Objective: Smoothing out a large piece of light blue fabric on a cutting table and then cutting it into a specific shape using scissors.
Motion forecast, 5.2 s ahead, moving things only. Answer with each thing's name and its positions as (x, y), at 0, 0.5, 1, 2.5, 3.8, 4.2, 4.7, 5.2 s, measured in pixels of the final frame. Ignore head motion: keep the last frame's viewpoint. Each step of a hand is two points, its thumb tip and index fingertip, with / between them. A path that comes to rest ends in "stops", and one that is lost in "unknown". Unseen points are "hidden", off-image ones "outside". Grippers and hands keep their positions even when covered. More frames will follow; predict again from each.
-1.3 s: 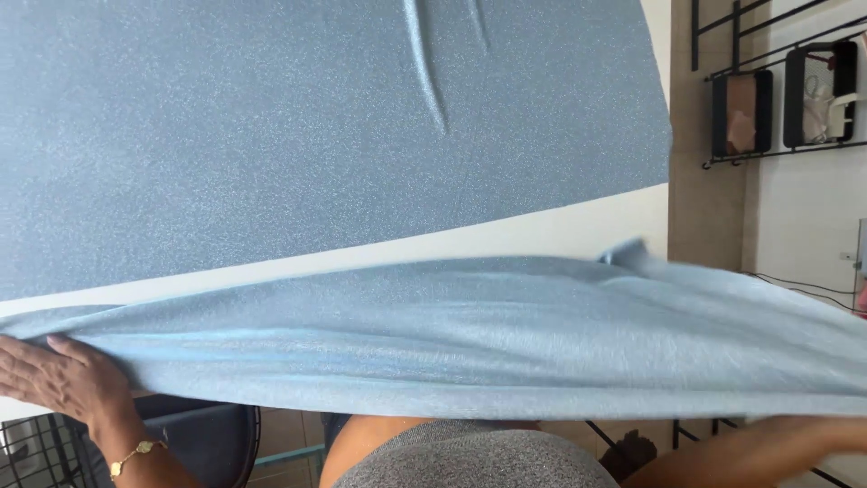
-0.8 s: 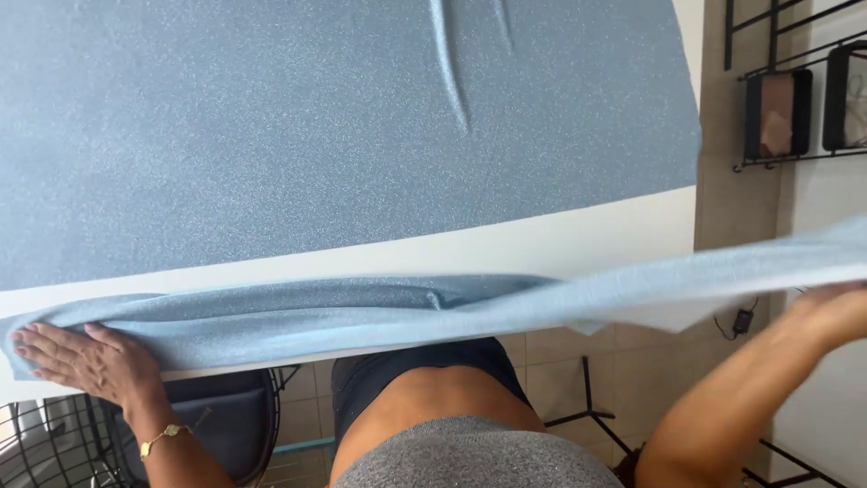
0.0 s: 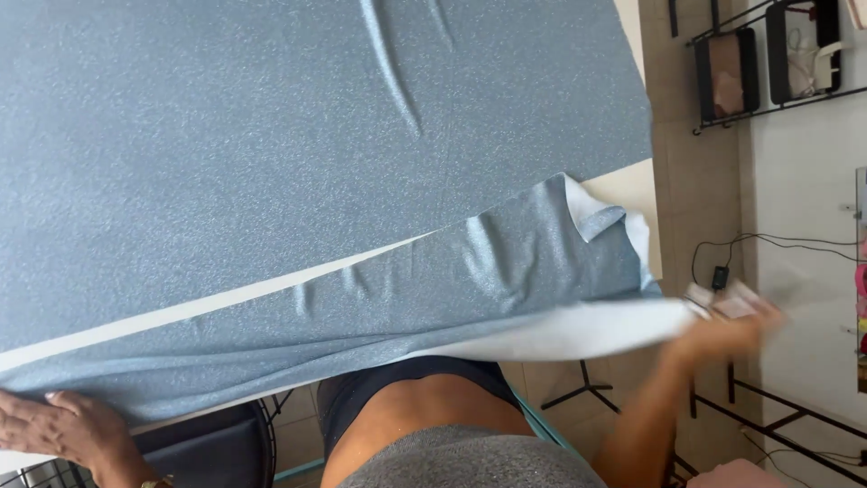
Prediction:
narrow light blue fabric piece: (413, 301) (365, 300) (353, 311) (307, 278) (281, 297) (298, 292) stops
large light blue fabric piece: (318, 136) (318, 136) (318, 136) (188, 40) (226, 67) stops
metal scissors with ribbon: (732, 305) (586, 204) (594, 218) (530, 149) (540, 242) (546, 227) (521, 223) (493, 218)
left hand: (48, 396)/outside (39, 357)/outside (59, 360)/outside (7, 273)/outside outside outside outside outside
right hand: (756, 312)/(743, 301) (568, 203)/(591, 199) (579, 215)/(604, 209) (510, 152)/(537, 150) (520, 234)/(548, 227) (529, 218)/(553, 211) unknown

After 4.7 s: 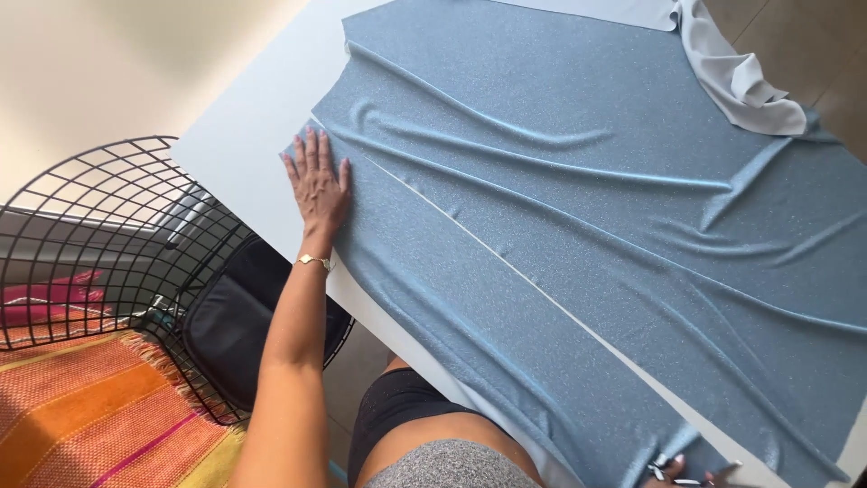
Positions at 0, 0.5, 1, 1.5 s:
narrow light blue fabric piece: (488, 325) (494, 331) (486, 326) (472, 318)
metal scissors with ribbon: (686, 462) (675, 437) (663, 410) (511, 257)
left hand: (348, 159)/(323, 133) (346, 160)/(318, 130) (347, 161)/(340, 133) (330, 144)/(334, 122)

